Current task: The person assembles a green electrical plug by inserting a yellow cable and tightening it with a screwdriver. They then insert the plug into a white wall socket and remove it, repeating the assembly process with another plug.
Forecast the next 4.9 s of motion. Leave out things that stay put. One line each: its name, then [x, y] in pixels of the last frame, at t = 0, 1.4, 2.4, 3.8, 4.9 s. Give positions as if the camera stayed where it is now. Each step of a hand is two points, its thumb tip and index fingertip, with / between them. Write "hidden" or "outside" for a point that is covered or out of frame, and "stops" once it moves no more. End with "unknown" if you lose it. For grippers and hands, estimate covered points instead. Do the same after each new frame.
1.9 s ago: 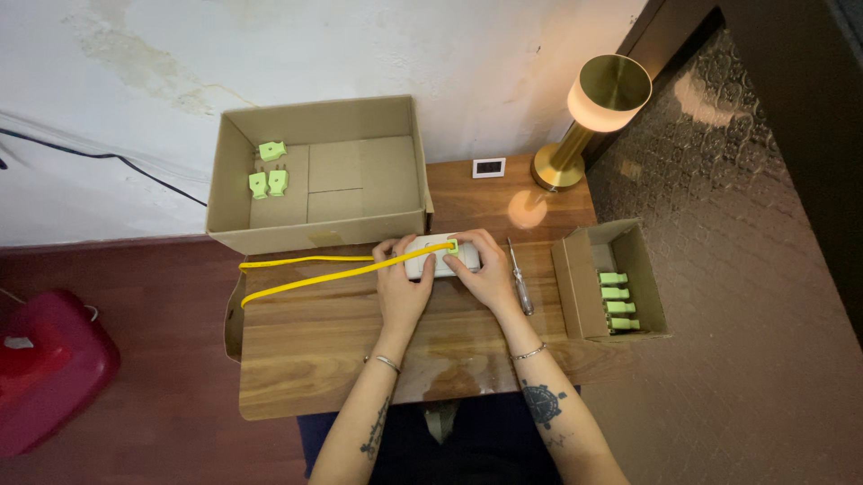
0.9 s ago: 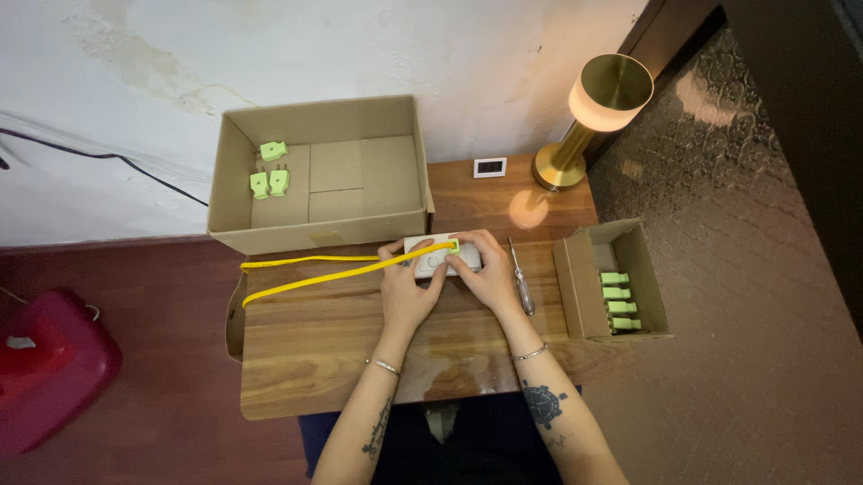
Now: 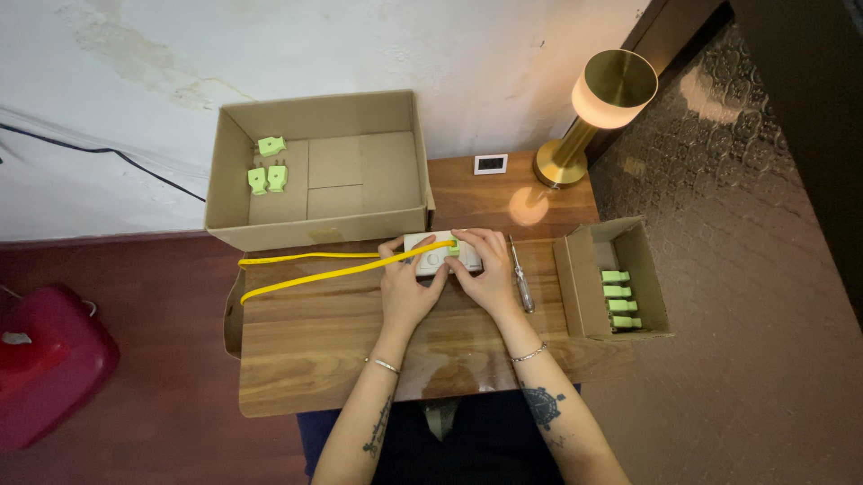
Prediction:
yellow cable: [343, 272] [343, 272] [343, 272] [347, 277] [349, 304]
left hand: [449, 265]/[434, 236] [449, 265]/[435, 235] [450, 266]/[434, 237] [450, 265]/[434, 236] [470, 310]/[475, 298]
right hand: [446, 259]/[453, 233] [447, 255]/[449, 235] [446, 255]/[448, 235] [454, 253]/[454, 235] [473, 308]/[472, 292]

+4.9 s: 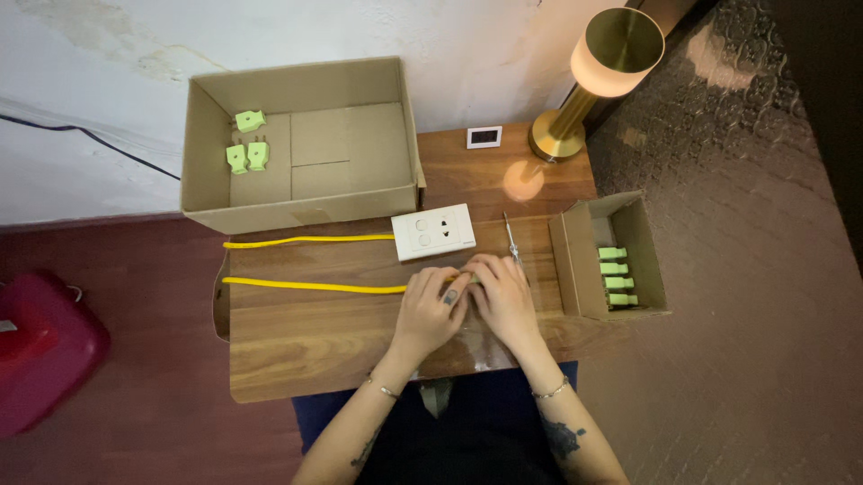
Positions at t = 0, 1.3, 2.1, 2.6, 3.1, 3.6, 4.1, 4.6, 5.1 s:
clear-handled screwdriver: [512, 245] [518, 262] [490, 262] [483, 262] [481, 261] [476, 265] stops
right hand: [466, 288]/[465, 272] [513, 265]/[524, 258] [476, 263]/[492, 259] [467, 267]/[477, 255] [475, 270]/[466, 248] [464, 273]/[478, 263] [471, 276]/[474, 234] [472, 268]/[459, 257] [471, 276]/[468, 267]

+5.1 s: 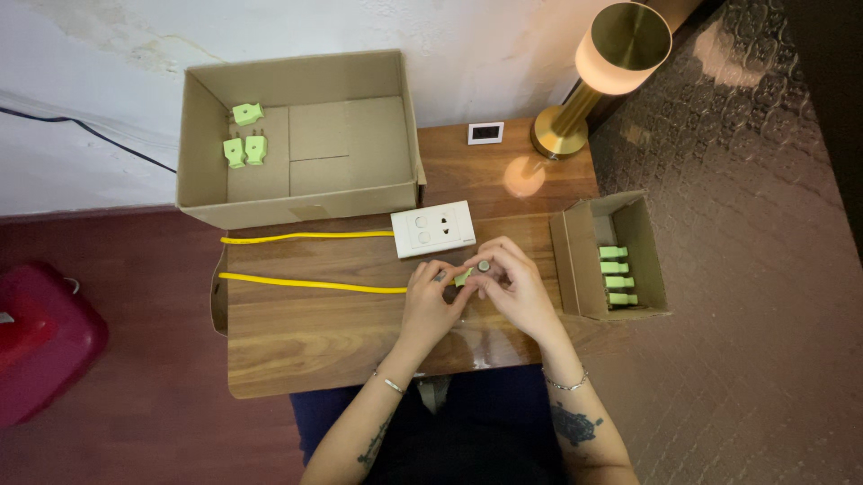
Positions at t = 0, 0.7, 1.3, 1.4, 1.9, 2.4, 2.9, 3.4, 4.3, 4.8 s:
right hand: [473, 275]/[470, 266] [467, 277]/[475, 265] [471, 272]/[472, 256] [470, 271]/[468, 258] [482, 267]/[473, 235] [474, 272]/[470, 262] [465, 283]/[472, 256] [485, 268]/[471, 250] [481, 274]/[476, 241] [476, 270]/[472, 253]

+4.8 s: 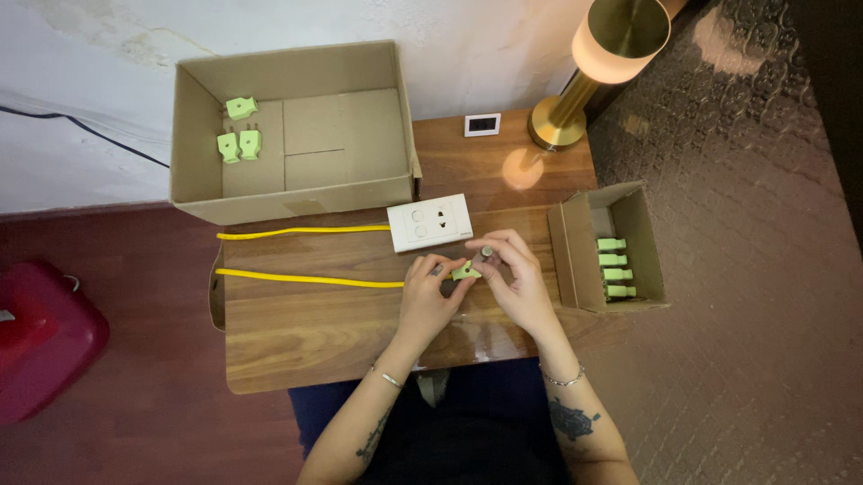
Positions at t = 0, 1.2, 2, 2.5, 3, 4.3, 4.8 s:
clear-handled screwdriver: [483, 256] [515, 240] stops
left hand: [472, 281]/[465, 264] [473, 282]/[464, 263] [469, 285]/[462, 264] [467, 292]/[467, 271] [458, 302]/[463, 279] [445, 291]/[443, 291] [444, 292]/[443, 291]
right hand: [472, 263]/[468, 246] [514, 262]/[509, 256] [495, 273]/[482, 260] [496, 270]/[486, 258] [467, 293]/[470, 276] [488, 265]/[483, 249] [486, 267]/[477, 257]

